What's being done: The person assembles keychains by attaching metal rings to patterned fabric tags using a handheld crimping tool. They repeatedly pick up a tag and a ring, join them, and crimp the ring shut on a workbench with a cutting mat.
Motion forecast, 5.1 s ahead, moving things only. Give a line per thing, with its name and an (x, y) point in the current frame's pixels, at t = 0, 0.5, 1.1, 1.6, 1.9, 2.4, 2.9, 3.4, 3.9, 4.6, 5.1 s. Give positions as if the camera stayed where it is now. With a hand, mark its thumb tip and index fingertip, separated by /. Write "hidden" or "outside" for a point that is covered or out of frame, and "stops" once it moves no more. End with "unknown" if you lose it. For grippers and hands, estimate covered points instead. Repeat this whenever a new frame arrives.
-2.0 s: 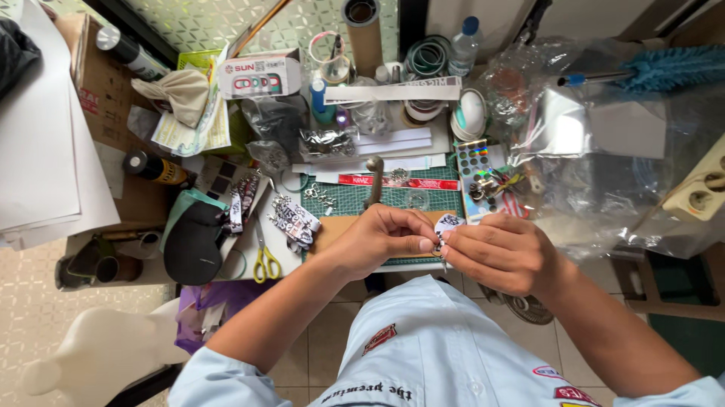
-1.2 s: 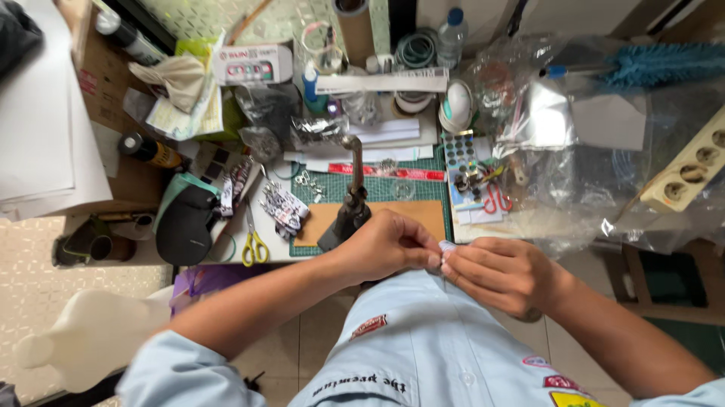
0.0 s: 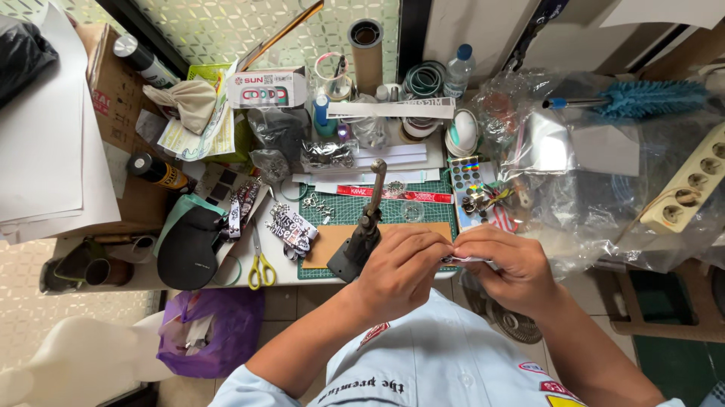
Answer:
black-and-white printed fabric tag with metal clasp: (462, 260) (465, 251) (407, 158) (387, 239) (384, 257) (375, 260) (380, 264) (380, 263) (379, 262) (383, 265) (385, 271)
left hand: (435, 260)/(450, 245) (430, 240)/(440, 220) (392, 153)/(398, 146) (381, 219)/(385, 212) (376, 233)/(378, 232) (371, 236)/(377, 231) (364, 240)/(360, 230) (385, 153)/(376, 152) (344, 244)/(350, 224) (333, 269)/(348, 238) (332, 278)/(345, 247)
right hand: (463, 258)/(458, 248) (460, 247)/(455, 238) (398, 153)/(397, 151) (374, 211)/(376, 214) (371, 228)/(371, 229) (370, 239)/(371, 238) (369, 239)/(370, 243) (366, 230)/(374, 246) (365, 232)/(370, 241) (368, 234)/(368, 239) (371, 249)/(372, 249)

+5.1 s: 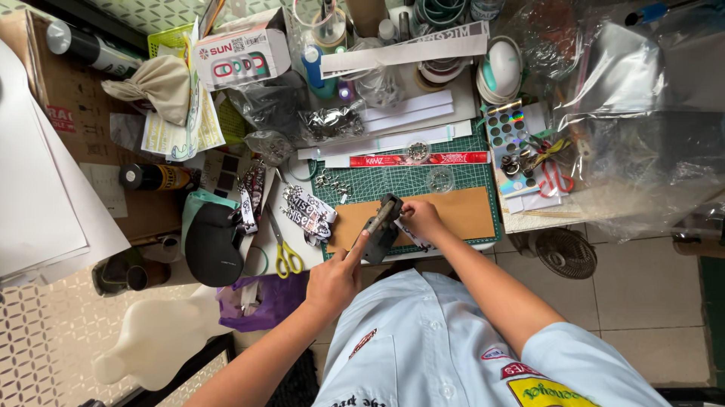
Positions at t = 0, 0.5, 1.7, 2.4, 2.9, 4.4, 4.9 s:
black-and-white printed fabric tag with metal clasp: (415, 237) hidden (427, 222) (514, 275) (456, 307) (249, 205) (247, 200)
left hand: (356, 265)/(365, 231) (366, 255)/(353, 259) (396, 193)/(395, 195) (500, 249)/(498, 243) (444, 319)/(437, 309) (231, 171)/(233, 158) (278, 192)/(281, 185)
right hand: (397, 215)/(398, 214) (389, 213)/(386, 204) (403, 195)/(400, 195) (507, 273)/(500, 258) (462, 295)/(460, 300) (276, 246)/(263, 228) (409, 232)/(412, 220)

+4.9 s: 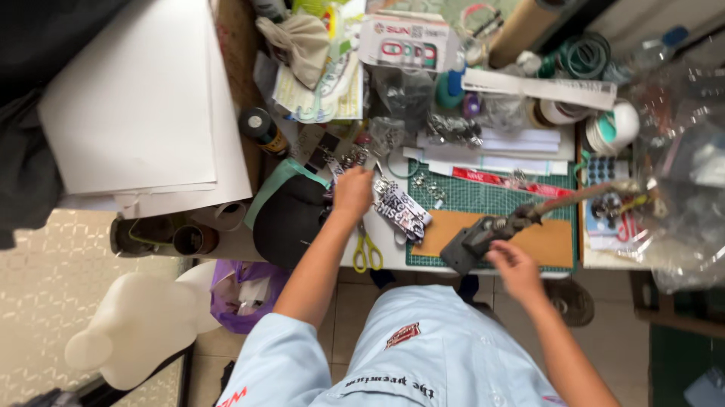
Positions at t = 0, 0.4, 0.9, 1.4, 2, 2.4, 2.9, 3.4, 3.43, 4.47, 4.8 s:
black-and-white printed fabric tag with metal clasp: hidden (413, 217) (434, 183) (569, 270) (673, 287) (680, 292) (678, 292) (673, 286) (673, 286) (665, 285) (665, 274)
left hand: (366, 185)/(370, 179) (420, 214)/(430, 210) (433, 189)/(413, 155) (614, 321)/(625, 310) (521, 201)/(517, 199) (521, 192)/(518, 194) (529, 198)/(521, 198) (527, 200)/(521, 201) (526, 200)/(521, 201) (518, 202)/(512, 202) (545, 185)/(539, 187)
right hand: (490, 252)/(490, 242) (533, 251)/(533, 243) (533, 247)/(523, 238) (572, 236)/(563, 237) (719, 263)/(672, 251) (719, 272)/(674, 259) (710, 273)/(668, 261) (703, 266)/(662, 253) (703, 265)/(662, 253) (693, 262)/(655, 251) (688, 250)/(657, 243)

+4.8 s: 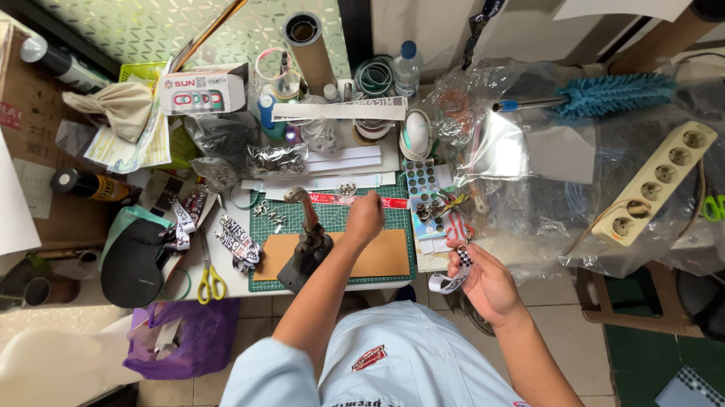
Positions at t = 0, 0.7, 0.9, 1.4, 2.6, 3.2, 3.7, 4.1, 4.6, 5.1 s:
black-and-white printed fabric tag with metal clasp: (457, 271) (399, 248) (382, 256) (356, 283) (319, 305) (377, 269) (392, 249) (384, 236) (320, 265) (287, 303)
left hand: (381, 198)/(379, 200) (376, 250)/(381, 242) (362, 259)/(371, 251) (359, 268)/(366, 261) (287, 277)/(278, 278) (346, 193)/(346, 196) (345, 197)/(344, 202) (339, 185)/(339, 184) (237, 221)/(241, 215) (273, 307)/(284, 307)
right hand: (472, 245)/(449, 242) (418, 241)/(409, 231) (401, 250)/(398, 234) (379, 274)/(388, 251) (359, 303)/(351, 295) (396, 273)/(386, 261) (410, 261)/(406, 248) (403, 256)/(397, 242) (335, 287)/(324, 279) (279, 329)/(264, 323)

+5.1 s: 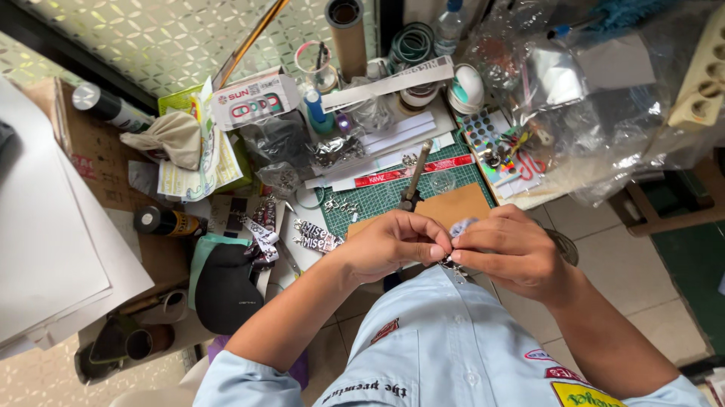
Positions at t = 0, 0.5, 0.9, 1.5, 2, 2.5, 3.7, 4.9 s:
black-and-white printed fabric tag with metal clasp: (459, 240) (476, 276) (496, 248) (489, 220) (457, 151) (415, 225) (409, 229) (404, 228)
dark metal hand press with lever: (408, 202) (408, 202) (408, 202) (408, 202) (408, 202) (408, 202) (408, 202) (412, 225)
left hand: (439, 252)/(447, 249) (461, 285)/(464, 281) (477, 266)/(485, 261) (481, 232)/(481, 219) (426, 141)/(431, 132) (388, 203)/(388, 196) (398, 222)/(388, 219) (411, 195)/(407, 196)
right hand: (464, 263)/(456, 256) (491, 300)/(480, 292) (510, 291)/(509, 280) (496, 232)/(474, 201) (439, 139)/(433, 144) (394, 199)/(394, 205) (396, 224)/(398, 214) (392, 229)/(397, 221)

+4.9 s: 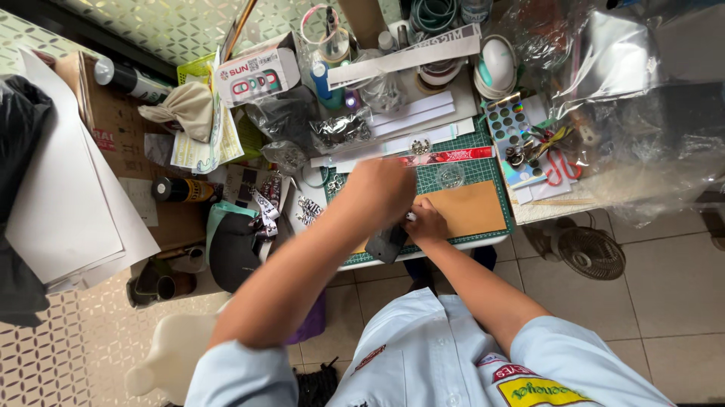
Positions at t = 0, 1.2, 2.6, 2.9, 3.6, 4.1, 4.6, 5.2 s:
black-and-white printed fabric tag with metal clasp: (411, 216) (413, 219) hidden (423, 217) (414, 220) (423, 221) (433, 222) (484, 253)
dark metal hand press with lever: (390, 232) (391, 220) (386, 222) (388, 226) (389, 237) (392, 222) (364, 227) (388, 217)
left hand: (397, 197)/(394, 196) (373, 257)/(372, 233) (391, 257)/(383, 265) (386, 258)/(375, 268) (377, 271)/(370, 269) (381, 251)/(372, 254) (397, 194)/(395, 188) (466, 237)/(471, 229)
right hand: (398, 216)/(405, 207) (402, 221)/(407, 210) (418, 221)/(419, 207) (411, 221)/(408, 208) (408, 217)/(402, 212) (404, 210)/(405, 207) (407, 196)/(408, 186) (494, 221)/(479, 208)

